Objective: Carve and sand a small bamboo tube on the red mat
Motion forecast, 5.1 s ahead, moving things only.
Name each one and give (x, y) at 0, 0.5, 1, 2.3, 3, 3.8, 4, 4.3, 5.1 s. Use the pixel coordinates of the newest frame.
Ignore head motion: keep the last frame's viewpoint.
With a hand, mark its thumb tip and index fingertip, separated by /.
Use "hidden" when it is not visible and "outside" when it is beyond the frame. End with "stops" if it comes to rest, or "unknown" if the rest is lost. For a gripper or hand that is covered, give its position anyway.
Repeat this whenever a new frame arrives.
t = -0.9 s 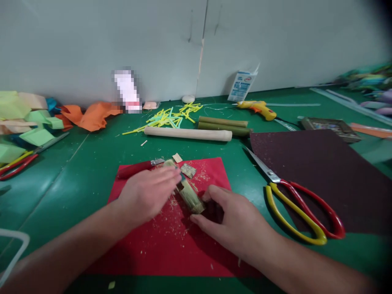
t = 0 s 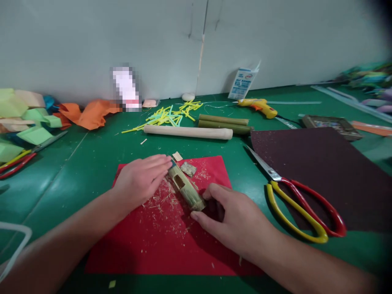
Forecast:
folded blue-backed sandpaper: (158, 167) (160, 173) (159, 172) (161, 175) (161, 180) (157, 194) (151, 193) (148, 174) (147, 173)
left hand: (168, 180)/(179, 171) (170, 181)/(180, 173) (169, 180)/(179, 170) (169, 180)/(179, 171) (170, 184)/(180, 175) (170, 187)/(184, 178) (170, 186)/(183, 177) (165, 171)/(174, 165) (163, 168)/(170, 162)

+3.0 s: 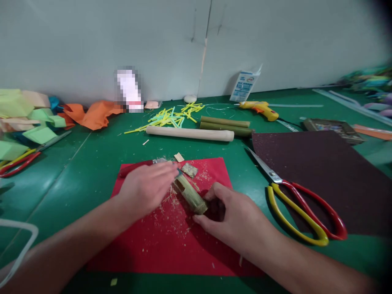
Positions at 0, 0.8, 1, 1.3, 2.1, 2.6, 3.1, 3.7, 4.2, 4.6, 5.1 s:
folded blue-backed sandpaper: (163, 180) (159, 194) (153, 192) (151, 174) (150, 173) (162, 178) (155, 191) (159, 177) (155, 198) (155, 196) (160, 177)
left hand: (172, 184)/(182, 175) (172, 187)/(185, 178) (172, 185)/(185, 177) (167, 171)/(176, 166) (165, 168)/(172, 162) (173, 179)/(180, 170) (177, 190)/(187, 183) (172, 180)/(180, 173) (175, 191)/(186, 186) (175, 189)/(186, 184) (173, 184)/(183, 176)

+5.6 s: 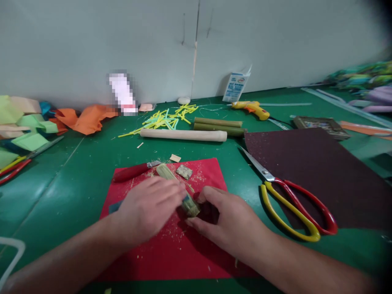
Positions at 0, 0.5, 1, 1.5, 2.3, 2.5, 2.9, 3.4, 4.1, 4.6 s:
short bamboo tube with rectangular slot: (180, 188) (180, 191) (182, 189) (179, 186) (181, 185) (180, 183) (180, 182) (180, 182) (180, 182) (185, 198)
folded blue-backed sandpaper: (151, 203) (146, 191) (146, 187) (151, 204) (150, 199) (150, 200) (151, 210) (151, 211) (150, 203) (153, 204)
left hand: (172, 196)/(183, 189) (169, 191)/(180, 183) (172, 190)/(182, 182) (173, 193)/(184, 185) (176, 199)/(188, 191) (178, 204)/(191, 195) (177, 209)/(191, 198) (178, 208)/(192, 197) (174, 203)/(189, 194) (177, 216)/(193, 209)
right hand: (195, 217)/(202, 209) (193, 216)/(203, 209) (193, 215)/(203, 208) (195, 215)/(203, 209) (195, 212)/(204, 209) (195, 213)/(204, 210) (194, 211)/(204, 210) (194, 211)/(205, 211) (195, 209)/(203, 210) (206, 211)/(194, 200)

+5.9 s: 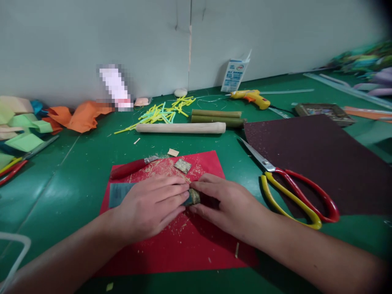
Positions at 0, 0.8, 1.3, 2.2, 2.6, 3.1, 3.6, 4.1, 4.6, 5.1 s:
short bamboo tube with rectangular slot: (188, 196) (187, 195) (188, 197) (185, 195) (188, 195) (192, 195) (184, 200) (180, 200) stops
folded blue-backed sandpaper: (150, 195) (150, 197) (148, 198) (142, 200) (147, 203) (150, 200) (153, 205) (152, 202) (145, 203) (142, 199)
left hand: (181, 206)/(191, 197) (180, 202)/(187, 196) (176, 206)/(187, 201) (172, 202)/(179, 195) (173, 210)/(186, 201) (180, 208)/(189, 200) (171, 211)/(181, 205) (163, 208)/(175, 202) stops
right hand: (195, 205)/(189, 195) (195, 204)/(190, 196) (193, 204)/(188, 195) (199, 201)/(188, 186) (197, 200)/(188, 185) (196, 202)/(186, 189) (197, 206)/(192, 195) (200, 207)/(196, 195) stops

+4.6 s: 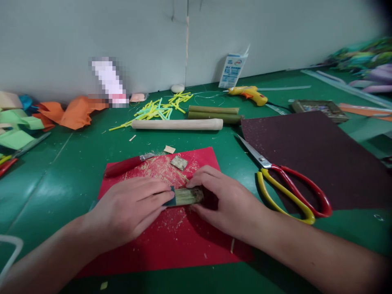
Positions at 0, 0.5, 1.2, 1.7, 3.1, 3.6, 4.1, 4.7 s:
short bamboo tube with rectangular slot: (178, 197) (177, 195) (174, 187) (177, 180) (178, 184) (175, 180) (176, 179) (180, 182)
folded blue-backed sandpaper: (140, 201) (137, 196) (139, 178) (139, 174) (128, 183) (131, 161) (128, 158) (149, 176)
left hand: (159, 205)/(174, 196) (156, 204)/(172, 197) (147, 185)/(156, 174) (148, 179)/(153, 168) (151, 183)/(165, 165) (138, 164)/(149, 149) (131, 161)/(138, 148) (165, 180)/(170, 162)
right hand: (197, 202)/(190, 192) (198, 200)/(193, 191) (198, 201)/(193, 183) (199, 197)/(194, 184) (192, 203)/(196, 194) stops

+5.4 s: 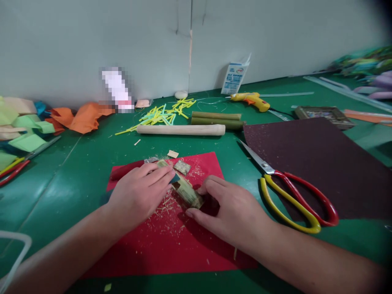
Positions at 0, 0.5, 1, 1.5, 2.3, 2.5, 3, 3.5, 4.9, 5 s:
folded blue-backed sandpaper: (147, 186) (147, 176) (147, 177) (146, 176) (141, 189) (146, 193) (141, 189) (146, 195) (142, 186) (142, 182)
left hand: (168, 185)/(176, 176) (162, 180)/(171, 171) (163, 181)/(171, 174) (162, 179)/(169, 172) (166, 182)/(175, 176) (168, 182)/(175, 176) (164, 177)/(171, 172) (169, 186)/(176, 180) (168, 185)/(174, 179) (166, 183)/(171, 175)

